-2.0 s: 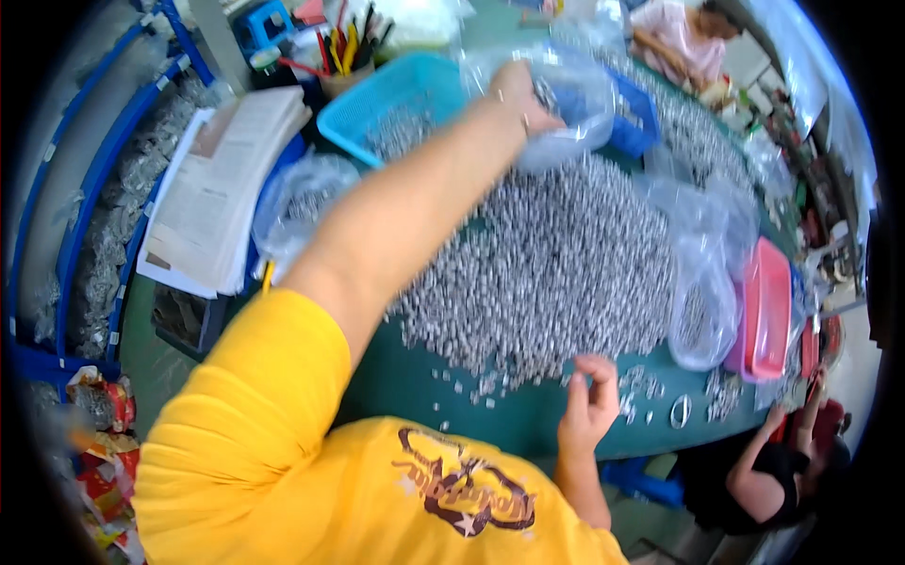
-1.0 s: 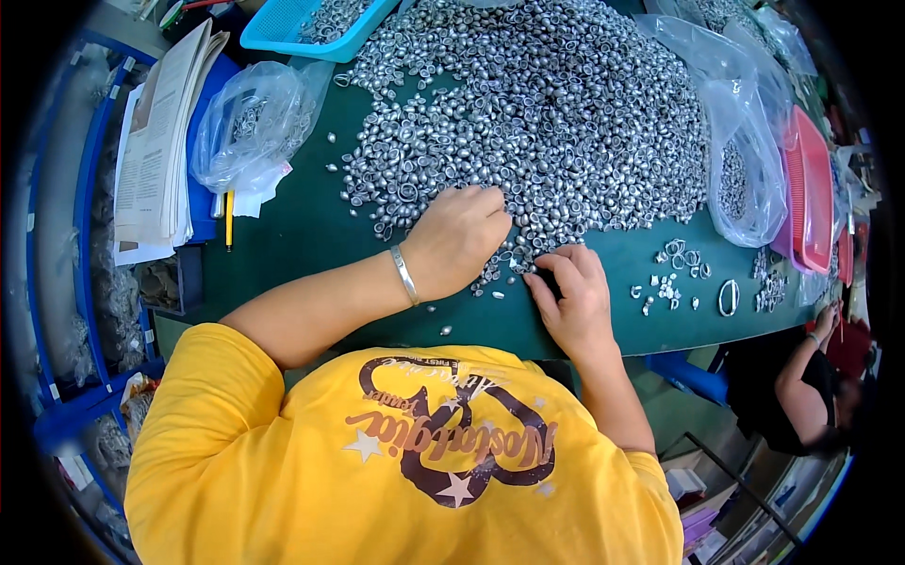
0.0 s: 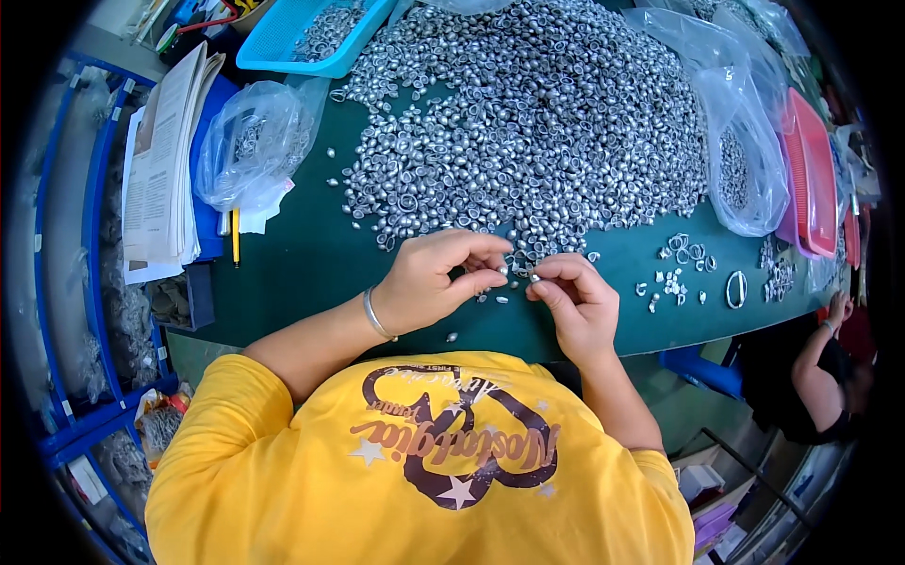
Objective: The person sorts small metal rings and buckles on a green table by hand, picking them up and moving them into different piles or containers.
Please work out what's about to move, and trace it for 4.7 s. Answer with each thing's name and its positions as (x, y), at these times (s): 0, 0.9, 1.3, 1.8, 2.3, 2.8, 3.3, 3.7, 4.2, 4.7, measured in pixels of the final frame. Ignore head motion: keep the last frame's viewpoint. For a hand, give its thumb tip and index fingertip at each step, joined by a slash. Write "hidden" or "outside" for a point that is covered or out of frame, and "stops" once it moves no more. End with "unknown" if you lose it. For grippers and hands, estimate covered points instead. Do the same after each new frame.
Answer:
handful of silver metal caps: (502, 270) (504, 266) hidden hidden hidden (506, 243) (517, 247) (526, 251) (537, 255) (527, 248)
handful of silver metal caps: (534, 278) (556, 258) hidden hidden hidden (559, 242) (557, 246) (555, 250) (553, 255) (585, 252)
left hand: (495, 276)/(505, 245) (491, 268)/(491, 267) (495, 245)/(485, 239) (506, 242)/(508, 230) (500, 242)/(501, 232) (499, 239)/(506, 229) (459, 208)/(462, 210) (506, 235)/(508, 230) (528, 261)/(528, 254) (485, 226)/(479, 222)
right hand: (540, 282)/(541, 272) (555, 258)/(548, 250) (525, 248)/(524, 237) (549, 235)/(548, 226) (537, 229)/(540, 224) (573, 237)/(559, 236) (533, 238)/(536, 240) (528, 240)/(533, 237) (565, 256)/(555, 252) (553, 220)/(553, 221)

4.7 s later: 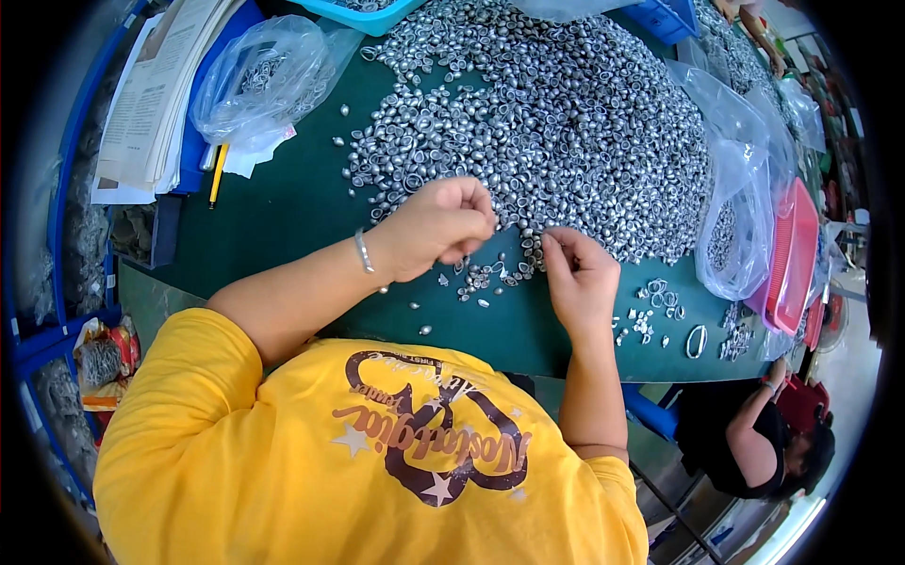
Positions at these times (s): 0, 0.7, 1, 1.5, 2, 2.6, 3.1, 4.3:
handful of silver metal caps: (525, 259) (513, 245) (508, 240) (510, 247) (489, 214) (500, 243) (511, 269) (502, 273)
handful of silver metal caps: (579, 276) (619, 283) (595, 269) (556, 249) hidden hidden (572, 283) (557, 277)
left hand: (489, 227)/(484, 221) (510, 233)/(514, 229) (500, 236)/(511, 232) (499, 242)/(515, 237) (509, 230)/(510, 230) (506, 243)/(513, 237) (507, 265)/(520, 261) (489, 277)/(491, 265)
right hand: (552, 237)/(550, 238) (607, 275)/(606, 265) (566, 237)/(566, 231) (559, 255)/(563, 244) (536, 267)/(541, 265) (538, 259)/(539, 255) (568, 282)/(562, 270) (566, 249)/(544, 255)

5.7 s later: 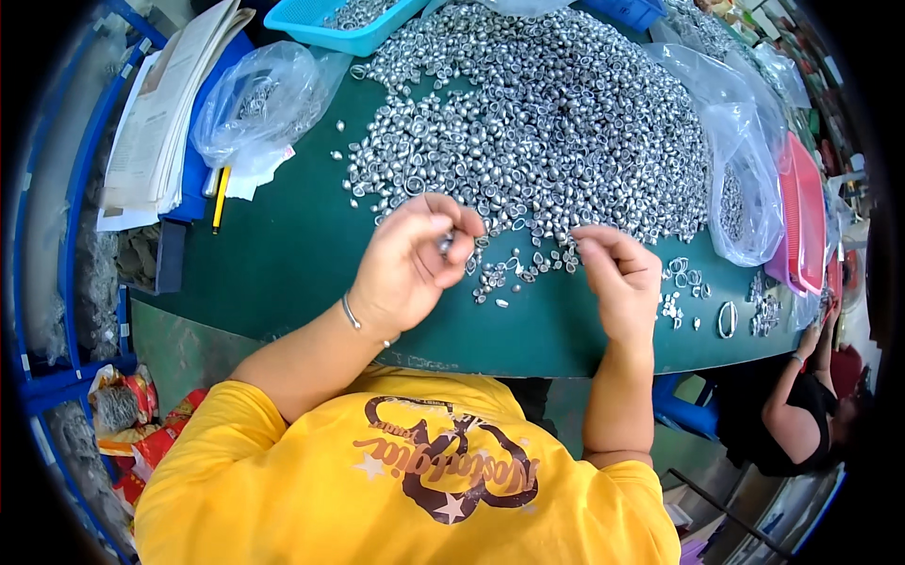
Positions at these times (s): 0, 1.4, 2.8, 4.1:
handful of silver metal caps: (445, 243) (409, 219) (404, 192) (426, 227)
handful of silver metal caps: hidden (483, 232) hidden (467, 242)
left hand: (442, 216)/(457, 215) (451, 229)/(456, 221) (443, 189)/(444, 185) (460, 230)/(458, 227)
right hand: (585, 249)/(575, 238) (487, 237)/(486, 227) (529, 204)/(519, 210) (459, 254)/(459, 185)

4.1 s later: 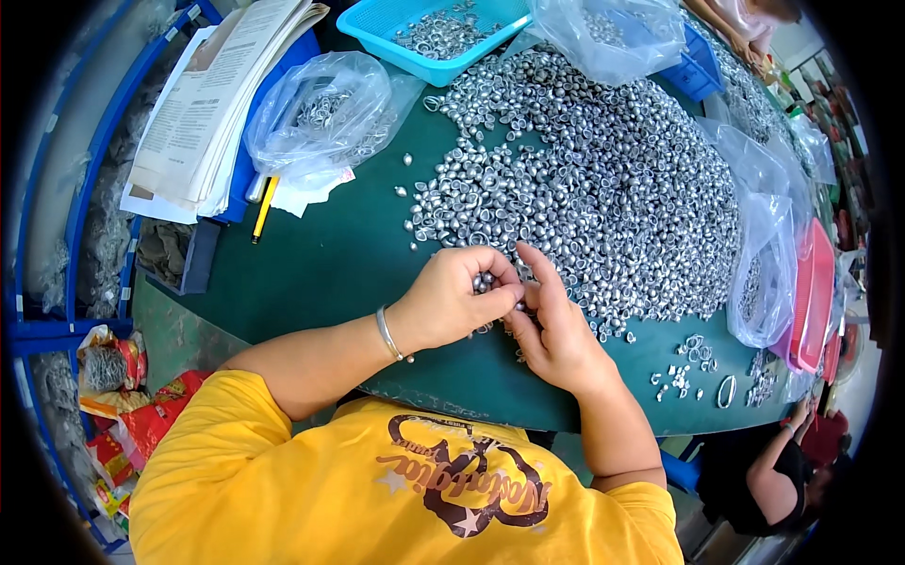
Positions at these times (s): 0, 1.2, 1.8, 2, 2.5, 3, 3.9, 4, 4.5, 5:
handful of silver metal caps: (484, 282) (456, 228) (460, 232) (459, 231) (475, 261) (474, 262) (578, 288) (574, 272) (611, 19) hidden
left hand: (516, 292)/(514, 287) (484, 230)/(490, 223) (488, 231)/(492, 224) (487, 232)/(493, 224) (508, 268)/(509, 261) (511, 269)/(509, 258) (572, 238)/(600, 243) (584, 238)/(606, 245) outside (482, 332)/(505, 265)
right hand: (510, 313)/(523, 248) (506, 268)/(510, 256) (501, 278)/(501, 267) (494, 273)/(494, 263) (520, 276)/(518, 265) (529, 276)/(526, 261) (631, 250)/(622, 224) (630, 267)/(629, 235) (676, 259)/(687, 237) (539, 353)/(557, 286)

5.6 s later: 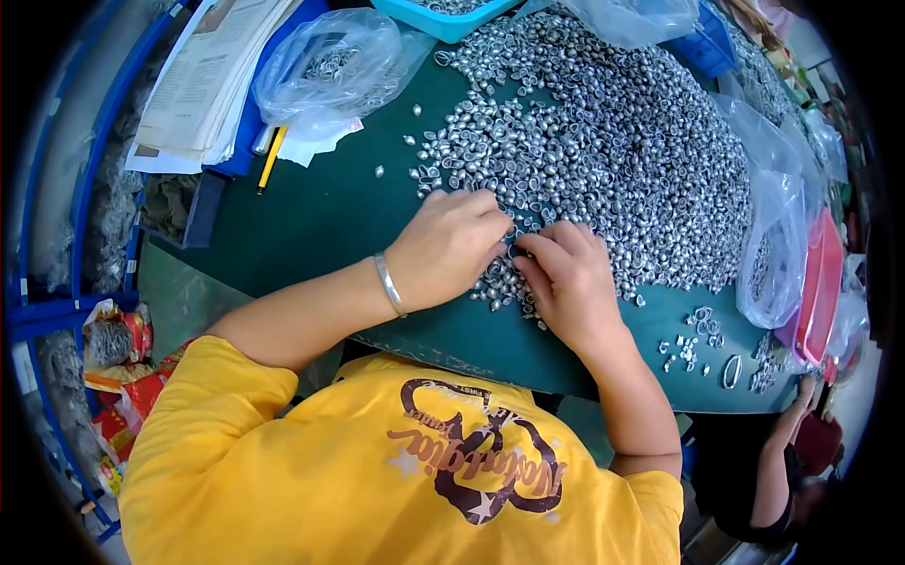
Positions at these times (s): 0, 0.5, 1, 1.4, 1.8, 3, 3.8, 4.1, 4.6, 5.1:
small metal ring: (518, 251) (566, 276) (728, 349) hidden hidden hidden hidden hidden hidden hidden
handful of silver metal caps: hidden hidden (482, 259) (487, 275) hidden (541, 289) (527, 263) (503, 247) (496, 237) (489, 226)
handful of silver metal caps: hidden hidden hidden hidden hidden (555, 291) (582, 298) (598, 293) (604, 279) (610, 265)
left hand: (495, 243)/(499, 234) (505, 261)/(511, 249) (496, 261)/(503, 251) (497, 285)/(503, 274) (500, 284)/(507, 278) (531, 290)/(537, 273) (512, 251)/(526, 247) (503, 247)/(519, 237) (527, 259)/(530, 249) (493, 227)/(500, 226)
right hand: (534, 260)/(535, 247) (574, 277)/(565, 281) (734, 348)/(732, 351) (660, 301)/(661, 292) (590, 304)/(594, 292) (552, 303)/(577, 271) (594, 297)/(585, 279) (603, 294)/(600, 274) (565, 262)/(556, 249) (617, 259)/(596, 259)

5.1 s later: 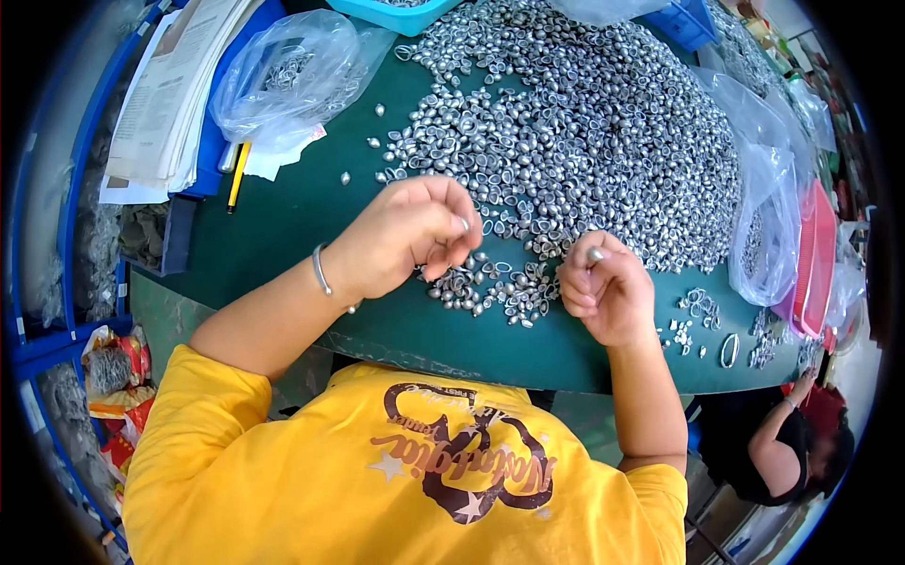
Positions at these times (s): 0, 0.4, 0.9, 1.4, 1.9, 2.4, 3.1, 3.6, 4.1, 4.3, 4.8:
handful of silver metal caps: (462, 226) (450, 209) (436, 188) (422, 170) (441, 190) (451, 192) (464, 194) (458, 201) (482, 203) (491, 203) (514, 205)
handful of silver metal caps: (594, 256) (578, 247) (557, 236) (553, 237) (550, 238) (547, 239) hidden hidden (587, 195) (573, 201) (584, 210)
left hand: (466, 227)/(474, 225) (488, 230)/(492, 224) (498, 237)/(496, 227) (455, 185)/(458, 176) (482, 204)/(477, 200) (480, 201)/(481, 193) (496, 200)/(495, 197) (477, 176)/(477, 184) (517, 207)/(508, 201) (526, 204)/(526, 208) (505, 190)/(503, 205)
right hand: (601, 248)/(579, 250) (520, 239)/(525, 232) (573, 225)/(558, 235) (529, 246)/(534, 237) (533, 225)/(535, 220) (555, 242)/(552, 231) (536, 211)/(534, 202) (574, 211)/(568, 212) (589, 193)/(586, 188) (588, 195)/(570, 178) (604, 200)/(591, 199)

